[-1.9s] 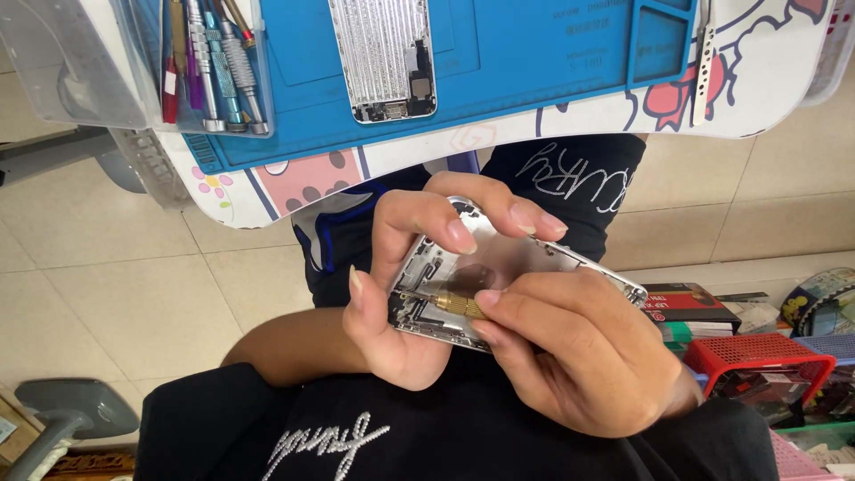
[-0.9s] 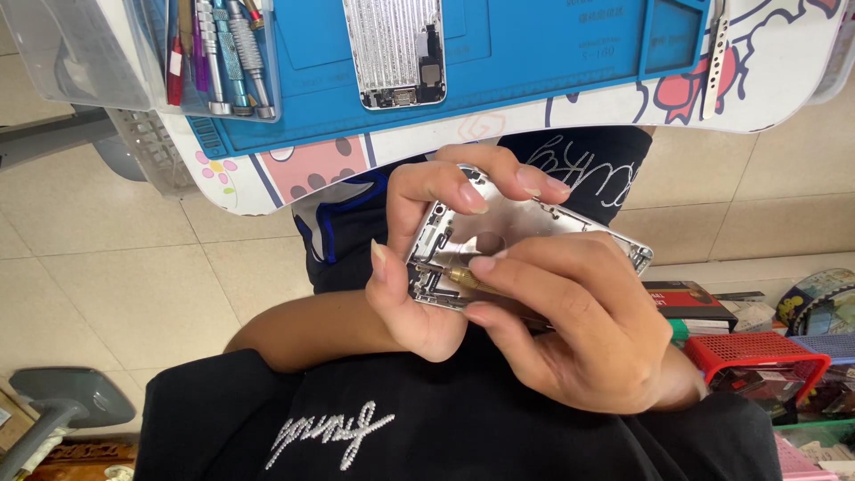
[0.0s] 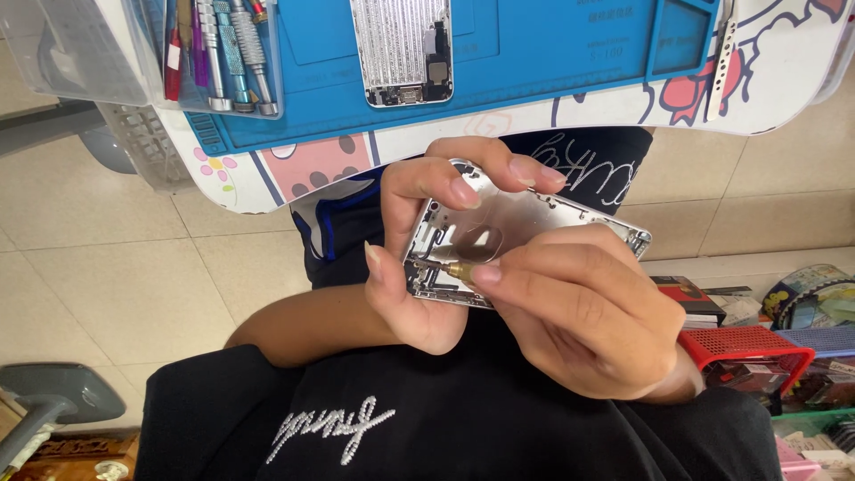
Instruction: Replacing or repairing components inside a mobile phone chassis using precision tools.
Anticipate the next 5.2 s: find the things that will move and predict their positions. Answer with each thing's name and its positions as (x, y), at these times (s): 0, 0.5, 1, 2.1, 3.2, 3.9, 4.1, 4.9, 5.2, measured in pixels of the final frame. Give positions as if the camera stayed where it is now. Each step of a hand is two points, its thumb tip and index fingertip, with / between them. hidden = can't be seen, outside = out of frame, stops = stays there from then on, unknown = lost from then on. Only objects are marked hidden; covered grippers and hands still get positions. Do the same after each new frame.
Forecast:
silver phone back housing: (524, 243) (518, 245) (437, 208) (434, 233) (449, 251) (475, 276) (471, 271) (465, 238) (460, 231)
gold precision screwdriver: (477, 275) (487, 281) (629, 82) outside (541, 214) (483, 232) (525, 232) outside outside
small curved black flex cable: (437, 235) (437, 235) (437, 235) (437, 235) (437, 235) (451, 211) (476, 209) outside outside
left hand: (357, 246)/(464, 201) (355, 253)/(457, 196) (268, 188)/(356, 148) (278, 189)/(372, 158) (333, 144)/(459, 115) (402, 165)/(499, 150) (398, 158)/(495, 147) (392, 146)/(525, 139) (385, 132)/(521, 123)
right hand: (476, 274)/(490, 265) (480, 289)/(494, 290) (616, 67)/(636, 39) outside (493, 203)/(500, 176) (472, 233)/(471, 214) (491, 229)/(500, 209) outside (640, 3)/outside

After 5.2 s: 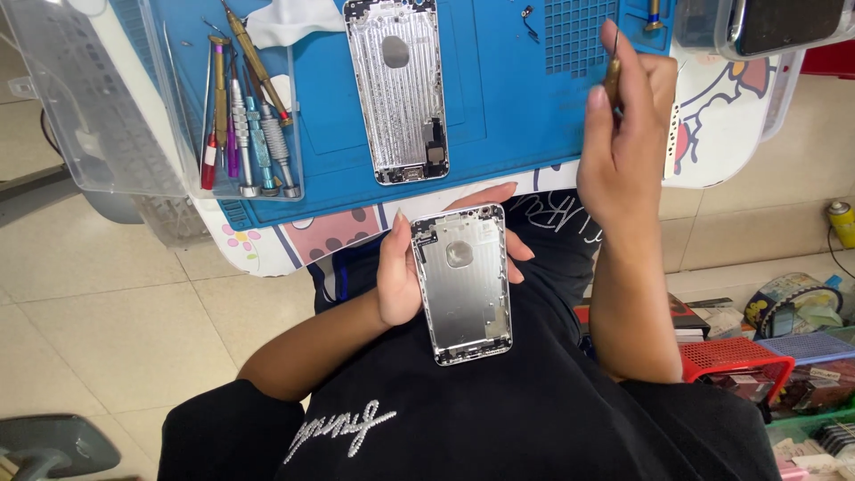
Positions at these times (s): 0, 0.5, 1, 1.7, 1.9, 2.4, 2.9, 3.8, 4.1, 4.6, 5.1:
silver phone back housing: (462, 285) (491, 310) (498, 383) (492, 382) (493, 367) (495, 349) (497, 356) (493, 380) (493, 372) (488, 366) (482, 377)
gold precision screwdriver: (612, 86) (555, 311) (516, 347) (510, 353) (510, 333) (511, 310) (513, 319) (509, 341) (510, 331) (506, 326) (496, 338)
left hand: (395, 208)/(509, 186) (423, 240)/(529, 211) (442, 303)/(538, 293) (434, 299)/(532, 293) (433, 284)/(534, 280) (438, 258)/(535, 269) (437, 269)/(534, 275) (431, 295)/(531, 300) (432, 287)/(534, 289) (433, 279)/(529, 287) (424, 291)/(522, 295)
right hand: (601, 90)/(611, 41) (545, 300)/(567, 295) (516, 348)/(522, 345) (513, 351)/(513, 352) (518, 334)/(520, 330) (516, 315)/(518, 305) (517, 322)/(521, 316) (516, 342)/(522, 339) (518, 333)/(522, 328) (513, 331)/(518, 328) (508, 340)/(507, 336)

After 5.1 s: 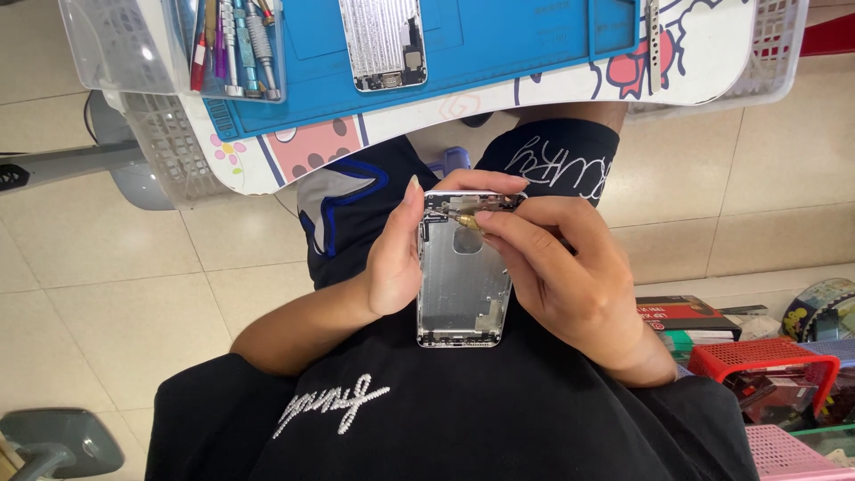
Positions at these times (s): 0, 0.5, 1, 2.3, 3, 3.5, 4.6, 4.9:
silver phone back housing: (465, 270) (460, 257) (451, 228) (446, 212) (453, 201) (451, 169) (449, 191) (436, 207)
gold precision screwdriver: (478, 224) (474, 208) (466, 179) (457, 171) (459, 154) (478, 122) hidden hidden
left hand: (407, 171)/(507, 190) (414, 159)/(508, 181) (403, 135)/(499, 155) (378, 131)/(492, 142) (381, 117)/(495, 133) (371, 83)/(491, 106) (385, 108)/(481, 110) (362, 116)/(475, 111)
right hand: (492, 235)/(488, 213) (490, 220)/(482, 195) (483, 186)/(470, 166) (477, 183)/(461, 151) (474, 168)/(464, 135) (491, 136)/(482, 105) (544, 55)/(521, 11) (559, 56)/outside

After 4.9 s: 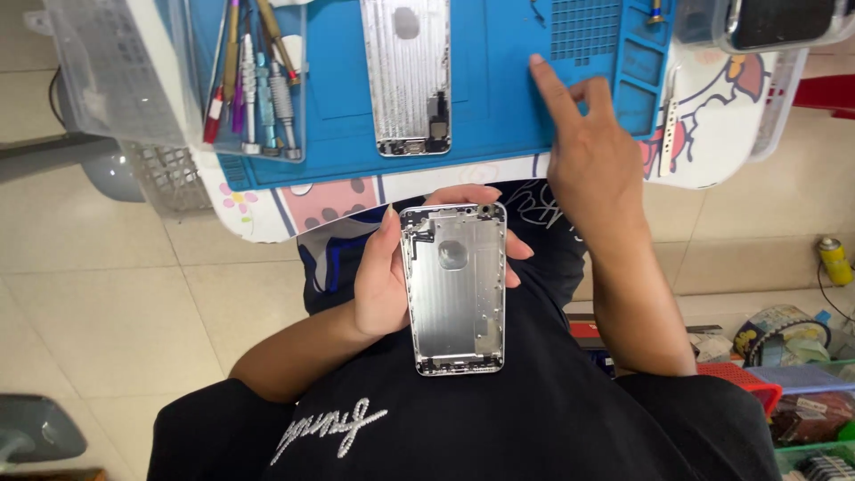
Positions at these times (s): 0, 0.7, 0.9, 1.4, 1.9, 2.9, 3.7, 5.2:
silver phone back housing: (454, 290) (444, 290) (449, 280) (470, 289) (469, 284) (348, 191) (320, 210) (466, 348)
gold precision screwdriver: hidden (576, 139) (582, 157) (503, 253) (517, 258) (635, 115) (572, 8) (490, 300)
L-shaped black antenna bracket: (421, 238) (421, 238) (421, 238) (454, 241) (466, 245) (558, 87) stops
left hand: (385, 201)/(492, 191) (370, 201)/(479, 189) (367, 187)/(486, 182) (416, 190)/(517, 199) (424, 182)/(514, 194) (349, 166)/(346, 142) (260, 208)/(336, 143) (401, 291)/(501, 261)
right hand: (568, 125)/(535, 64) (552, 141)/(579, 82) (543, 159)/(555, 120) (476, 247)/(477, 223) (491, 252)/(491, 235) (608, 100)/(624, 70) (544, 6)/outside (462, 275)/(461, 273)

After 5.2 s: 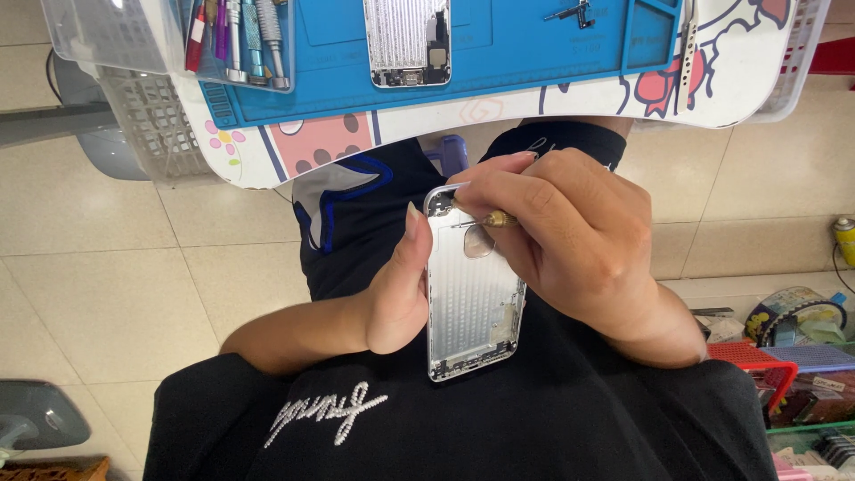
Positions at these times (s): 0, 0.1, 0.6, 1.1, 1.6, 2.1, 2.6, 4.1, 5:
silver phone back housing: (476, 281) (476, 280) (479, 264) (483, 269) (529, 348) (518, 384) (512, 389) (487, 334) (491, 346)
gold precision screwdriver: (502, 219) (502, 220) (564, 220) (575, 214) (602, 255) (586, 296) (590, 310) (575, 286) (570, 289)
left hand: (406, 210)/(513, 196) (403, 201)/(515, 169) (392, 188)/(507, 154) (398, 180)/(500, 145) (437, 273)/(460, 276) (431, 291)/(457, 299) (431, 305)/(461, 307) (407, 210)/(525, 214) (449, 234)/(535, 247)
right hand: (473, 196)/(472, 184) (475, 196)/(475, 184) (510, 201)/(531, 185) (526, 237)/(551, 241) (557, 286)/(586, 281) (543, 334)/(573, 328) (545, 348)/(580, 341) (534, 300)/(563, 292) (507, 306)/(483, 260)

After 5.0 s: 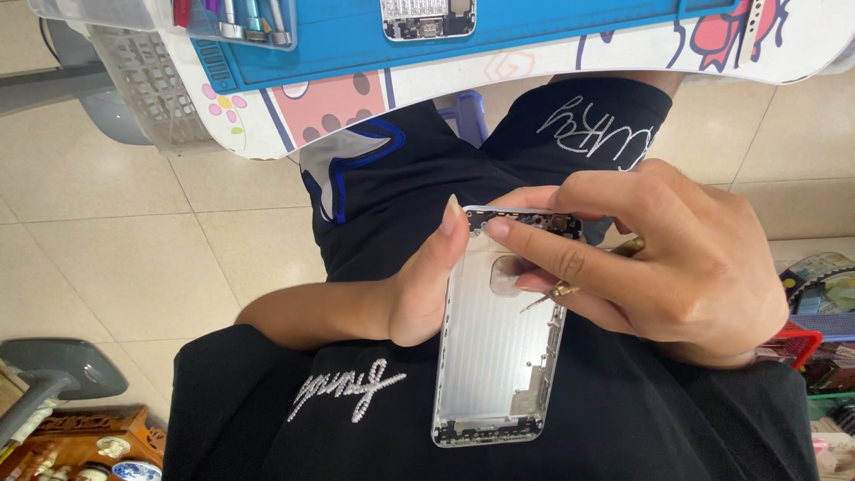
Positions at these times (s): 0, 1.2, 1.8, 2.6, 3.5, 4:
silver phone back housing: (502, 327) (509, 316) (508, 315) (508, 314) (461, 176) (464, 138)
gold precision screwdriver: (594, 269) (551, 270) (550, 265) (551, 263) outside outside
left hand: (458, 205)/(554, 220) (452, 207)/(518, 261) (452, 206)/(521, 252) (451, 203)/(522, 250) (343, 38)/(502, 53) outside/(496, 25)
right hand: (521, 285)/(496, 234) (504, 283)/(497, 220) (500, 282)/(501, 217) (498, 277)/(505, 215) outside outside

